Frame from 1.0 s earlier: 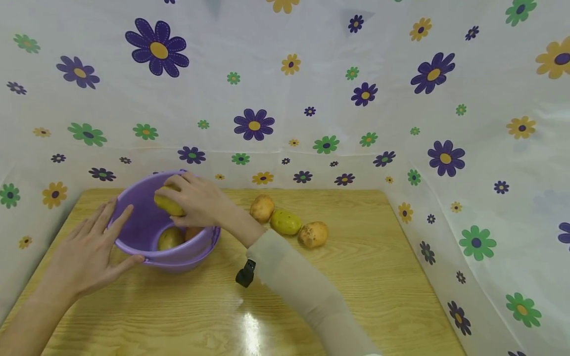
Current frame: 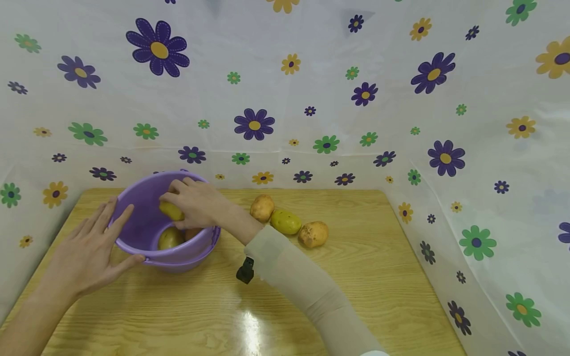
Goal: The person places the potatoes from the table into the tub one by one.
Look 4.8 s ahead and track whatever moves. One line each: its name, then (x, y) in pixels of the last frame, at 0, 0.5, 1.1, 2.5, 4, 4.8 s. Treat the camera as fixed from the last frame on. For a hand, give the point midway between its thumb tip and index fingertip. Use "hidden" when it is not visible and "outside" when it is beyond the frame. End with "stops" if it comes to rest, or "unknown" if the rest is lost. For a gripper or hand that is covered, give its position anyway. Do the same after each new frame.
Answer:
olive-yellow oblong potato: (174, 210) (166, 221) stops
right hand: (173, 212) (172, 207) (186, 207) (257, 230) (304, 232) (309, 232)

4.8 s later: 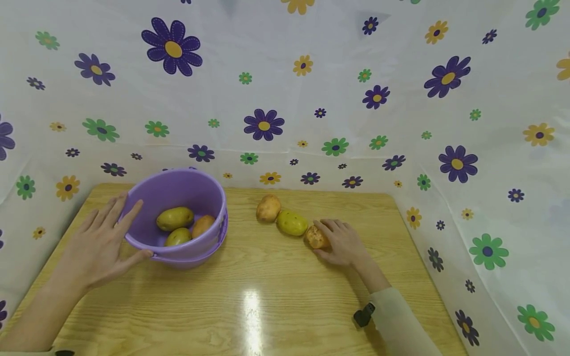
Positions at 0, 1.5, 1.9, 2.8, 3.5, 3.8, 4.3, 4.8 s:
large brown-spotted potato: (318, 236) (319, 231) (311, 229) (293, 226) (277, 222) (271, 222) (252, 217) (231, 207)
right hand: (315, 234) (315, 230) (308, 227) (291, 223) (276, 220) (268, 219) (249, 216) (229, 206)

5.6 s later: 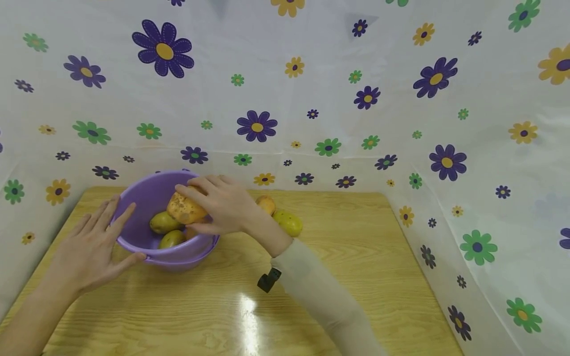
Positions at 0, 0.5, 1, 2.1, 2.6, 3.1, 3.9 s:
large brown-spotted potato: (188, 207) (177, 204) (170, 212) (185, 213) stops
right hand: (189, 207) (179, 203) (173, 212) (181, 205) (193, 209) (216, 211) (257, 215)

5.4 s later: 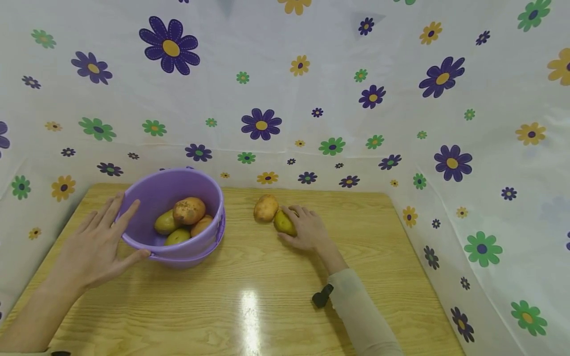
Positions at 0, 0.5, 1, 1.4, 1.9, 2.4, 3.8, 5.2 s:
bright yellow-green potato: (286, 222) (286, 223) (286, 223) (284, 223) (277, 219) (267, 213) (240, 197) (180, 206)
right hand: (282, 219) (283, 219) (283, 221) (282, 219) (274, 216) (264, 209) (236, 195) (178, 206)

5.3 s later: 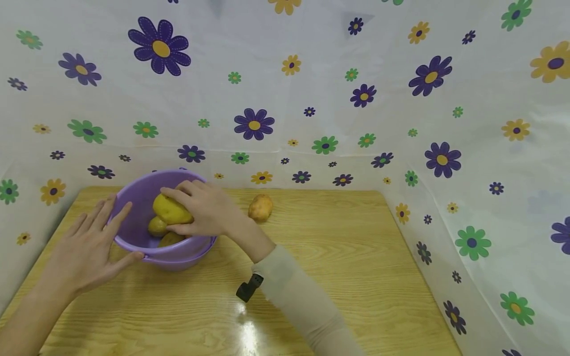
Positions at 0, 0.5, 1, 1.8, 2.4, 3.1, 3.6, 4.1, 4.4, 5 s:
bright yellow-green potato: (173, 209) (169, 215) (178, 237) stops
right hand: (172, 209) (169, 215) (168, 211) (199, 201) (228, 197) (245, 203) (248, 204) (251, 207) stops

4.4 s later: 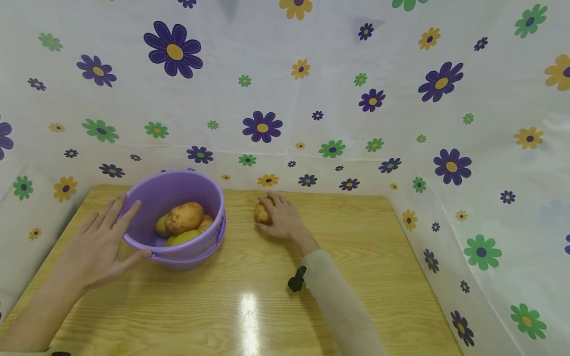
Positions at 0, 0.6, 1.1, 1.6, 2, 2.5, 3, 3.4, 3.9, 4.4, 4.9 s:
small round tan potato: (264, 212) (264, 213) (265, 216) (264, 214) (261, 212) (255, 206) (248, 200) (238, 197) (225, 195) (208, 201) (201, 206)
right hand: (260, 209) (261, 210) (262, 215) (262, 213) (259, 211) (252, 205) (243, 199) (231, 196) (218, 195) (202, 201) (195, 206)

